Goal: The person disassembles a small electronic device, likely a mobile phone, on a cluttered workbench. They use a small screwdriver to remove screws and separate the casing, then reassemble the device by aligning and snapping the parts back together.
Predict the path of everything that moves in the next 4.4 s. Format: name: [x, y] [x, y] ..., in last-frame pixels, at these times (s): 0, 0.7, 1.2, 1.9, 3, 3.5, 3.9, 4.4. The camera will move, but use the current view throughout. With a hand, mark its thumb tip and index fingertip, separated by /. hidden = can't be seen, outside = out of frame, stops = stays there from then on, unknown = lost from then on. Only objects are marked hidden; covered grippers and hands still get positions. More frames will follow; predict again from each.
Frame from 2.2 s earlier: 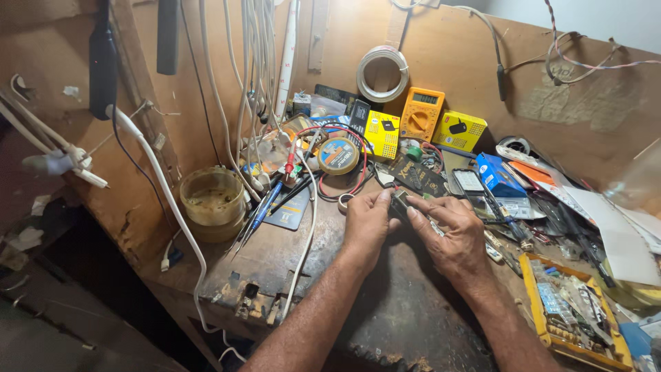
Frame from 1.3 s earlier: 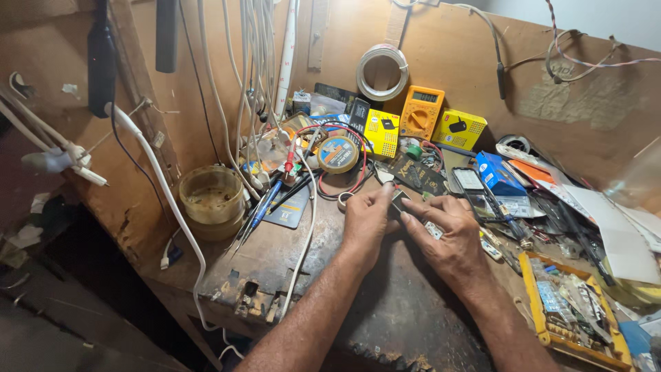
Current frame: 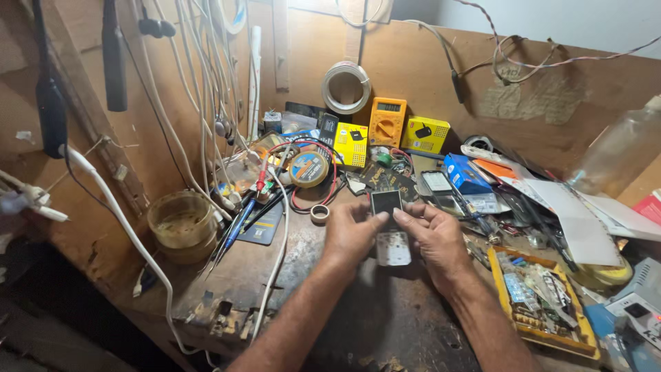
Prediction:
phone board with screen and white keypad: [390, 225] [366, 228] [369, 228] [371, 226] [351, 236] stops
black phone back housing: [390, 229] [374, 241] [380, 239] [377, 237] [354, 250] stops
metal tweezers: [219, 246] [219, 246] [219, 246] [219, 246] [219, 246] [233, 239] [251, 231] [412, 197]
left hand: [385, 214]/[381, 212] [369, 228]/[364, 217] [378, 244]/[371, 207] [377, 240]/[367, 206] [213, 287]/[214, 275] [209, 268]/[220, 257] [223, 218]/[237, 189] [376, 172]/[368, 161]
right hand: [401, 215]/[399, 214] [470, 200]/[469, 205] [488, 200]/[491, 204] [429, 208]/[436, 209] [385, 220]/[387, 216] [319, 242]/[321, 235] [332, 241]/[340, 211] [400, 202]/[396, 196]

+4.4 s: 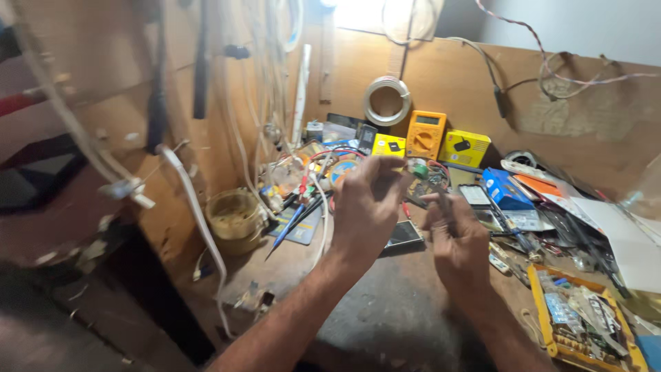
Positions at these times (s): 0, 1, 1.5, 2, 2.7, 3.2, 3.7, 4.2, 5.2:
phone board with screen and white keypad: [399, 236] [405, 231] [407, 224] [411, 218] [407, 196] [412, 207] [418, 211] [415, 212] [409, 218]
black phone back housing: [401, 249] [418, 239] hidden hidden [432, 227] stops
metal tweezers: [442, 205] [454, 222] [451, 222] [450, 226] [459, 226] [455, 215] [445, 213] [443, 214] [444, 219]
left hand: [409, 178]/[401, 168] [408, 243]/[404, 219] [410, 235]/[405, 215] [408, 227]/[406, 211] [402, 194]/[412, 201] [408, 205]/[415, 210] [413, 212]/[418, 210] [412, 212]/[418, 211] [410, 220]/[411, 215]
right hand: [431, 208]/[427, 202] [459, 217]/[453, 216] [450, 221]/[449, 215] [439, 224]/[447, 216] [443, 218]/[446, 219] [439, 215]/[433, 221] [435, 209]/[423, 227] [434, 222]/[426, 218] [423, 223]/[422, 222]

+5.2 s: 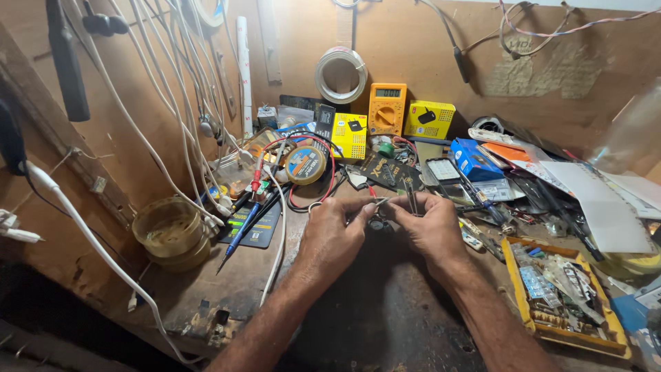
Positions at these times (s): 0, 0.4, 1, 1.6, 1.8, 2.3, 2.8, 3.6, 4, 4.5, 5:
phone board with screen and white keypad: [372, 205] [372, 209] [373, 213] [373, 212] [372, 213] [375, 220] [371, 224] [373, 223] [369, 220] [378, 215] [378, 223]
metal tweezers: [411, 198] [404, 198] [402, 202] [403, 202] [415, 196] [425, 196] [425, 195] [425, 195] [428, 196] [421, 194] [419, 192]
left hand: [371, 208]/[373, 201] [369, 215]/[371, 206] [370, 218]/[371, 210] [370, 220]/[372, 211] [372, 220]/[371, 211] [377, 229]/[373, 201] [374, 238]/[371, 205] [368, 240]/[375, 219] [368, 237]/[359, 189] [394, 227]/[367, 177] [376, 229]/[375, 218]
right hand: [388, 207]/[388, 205] [383, 214]/[387, 216] [390, 220]/[389, 216] [384, 213]/[387, 214] [393, 204]/[397, 212] [405, 196]/[407, 204] [405, 196]/[406, 204] [406, 195]/[409, 204] [406, 192]/[407, 203] [393, 203]/[397, 198] [393, 200]/[396, 198]

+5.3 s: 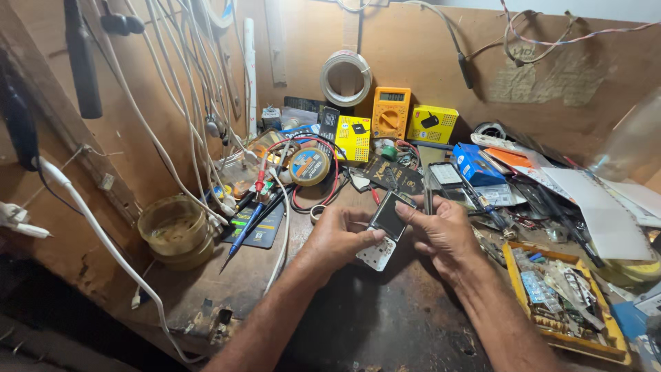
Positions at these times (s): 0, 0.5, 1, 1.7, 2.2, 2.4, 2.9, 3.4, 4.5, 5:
phone board with screen and white keypad: [385, 230] [380, 229] [381, 231] [383, 232] [381, 235] [381, 236] [369, 228] [363, 230] [356, 231] [356, 226]
black phone back housing: [389, 235] [381, 232] [378, 234] [380, 235] [377, 239] [378, 240] [377, 238] [369, 239] [357, 239] [353, 230]
metal tweezers: [429, 198] [415, 198] [407, 199] [408, 198] [403, 201] [411, 204] [430, 210] [413, 225] [399, 218] [399, 218]
worn green toothbrush: [417, 205] [417, 205] [417, 205] [417, 205] [417, 205] [417, 205] [417, 205] [417, 205] [421, 214] [387, 223]
left hand: [383, 236]/[383, 226] [386, 225]/[388, 204] [385, 226]/[381, 208] [387, 228]/[382, 210] [385, 232]/[380, 210] [397, 240]/[373, 211] [366, 249]/[357, 221] [368, 243]/[341, 190] [363, 243]/[332, 191] [364, 239]/[323, 187]
right hand: [399, 207]/[403, 204] [396, 208]/[399, 209] [395, 210]/[393, 210] [395, 205]/[395, 208] [394, 207]/[395, 212] [394, 210]/[397, 214] [416, 198]/[417, 208] [420, 230]/[430, 213] [443, 219]/[447, 215] [393, 242]/[388, 218]

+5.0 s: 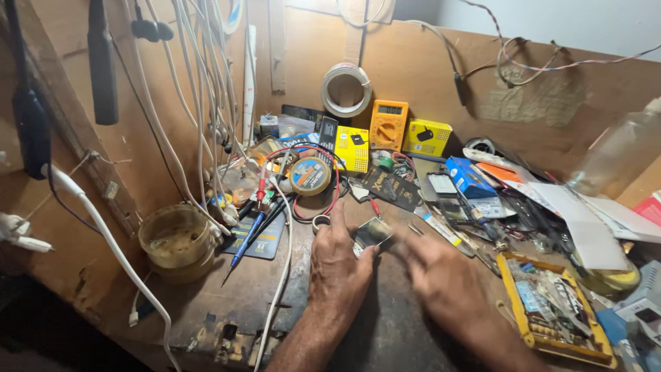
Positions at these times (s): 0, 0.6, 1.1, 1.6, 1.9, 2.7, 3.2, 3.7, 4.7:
worn green toothbrush: [398, 237] [394, 236] [398, 235] [411, 243] [427, 235] [395, 232] [401, 220] stops
right hand: [402, 255]/[395, 231] [397, 256]/[380, 224] [401, 253]/[393, 225] [415, 260]/[406, 236] [416, 244]/[431, 254] [401, 244]/[393, 229] [401, 233]/[394, 225] stops

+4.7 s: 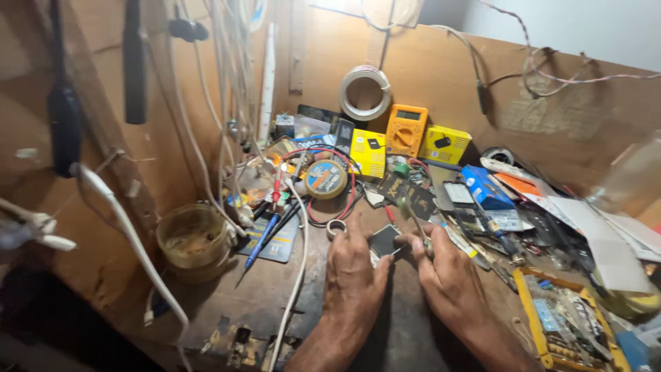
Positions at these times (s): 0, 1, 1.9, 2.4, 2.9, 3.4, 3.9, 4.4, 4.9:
worn green toothbrush: [420, 229] [429, 225] [403, 218] [401, 216] [415, 210] [418, 208] [409, 214] [414, 215] [422, 212]
left hand: [388, 260]/[357, 214] [385, 250]/[359, 200] [384, 249]/[354, 199] [383, 249]/[351, 199] [382, 249]/[348, 202] [384, 249]/[351, 204] stops
right hand: [418, 244]/[413, 238] [420, 228]/[417, 223] [399, 226]/[399, 223] [395, 228]/[389, 225] [407, 220]/[400, 222] [406, 219]/[399, 222] [401, 226]/[395, 226] [407, 226]/[401, 226] [414, 222]/[410, 222]

